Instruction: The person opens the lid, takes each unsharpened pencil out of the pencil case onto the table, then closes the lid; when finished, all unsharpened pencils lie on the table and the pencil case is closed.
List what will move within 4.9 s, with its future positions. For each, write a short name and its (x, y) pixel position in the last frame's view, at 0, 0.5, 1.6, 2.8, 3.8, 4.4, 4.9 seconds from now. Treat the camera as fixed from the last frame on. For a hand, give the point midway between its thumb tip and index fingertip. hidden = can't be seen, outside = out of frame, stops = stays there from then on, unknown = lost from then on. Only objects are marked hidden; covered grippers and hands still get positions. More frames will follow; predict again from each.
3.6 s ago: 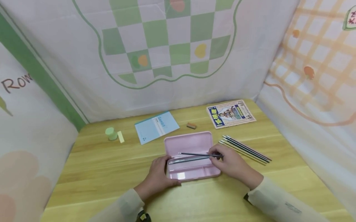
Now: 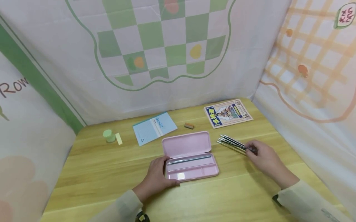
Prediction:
dark brown pencil: (239, 146) (238, 151) (237, 154) (236, 157) stops
teal pencil: (190, 160) (190, 160) (190, 160) (189, 163) (189, 166) (191, 162) (196, 150)
right hand: (253, 150) (252, 157) (249, 155) (205, 163) (203, 165) (205, 163) (213, 152)

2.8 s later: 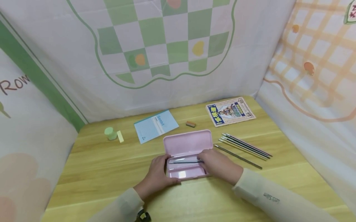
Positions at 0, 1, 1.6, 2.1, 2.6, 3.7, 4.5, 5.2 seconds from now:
teal pencil: (190, 162) (190, 165) (192, 161) (197, 149) (208, 137) (235, 133) (237, 145) (238, 149)
right hand: (206, 162) (205, 164) (207, 162) (214, 152) (224, 141) (250, 138) (250, 149) (252, 153)

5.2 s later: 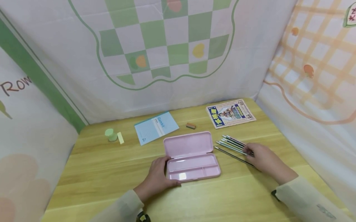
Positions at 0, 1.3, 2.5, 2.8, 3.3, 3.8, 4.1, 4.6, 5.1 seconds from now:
pink pencil: hidden (188, 170) (190, 161) (194, 157) (204, 146) (220, 140) (230, 139) (240, 142) (239, 149)
right hand: (252, 155) (204, 167) (206, 163) (209, 159) (220, 150) (234, 145) (244, 145) (254, 146) (252, 153)

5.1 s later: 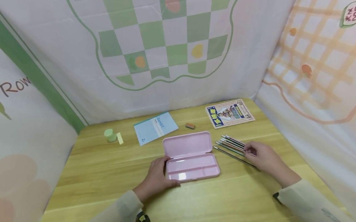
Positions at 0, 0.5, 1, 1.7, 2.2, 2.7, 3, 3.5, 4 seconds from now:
pink pencil case: (191, 158) (191, 158) (191, 158) (191, 158) (191, 161) (192, 166) stops
pink pencil: (238, 149) (236, 154) stops
right hand: (251, 153) (250, 158) (240, 154) (216, 135) (215, 139) (210, 161) (209, 163) stops

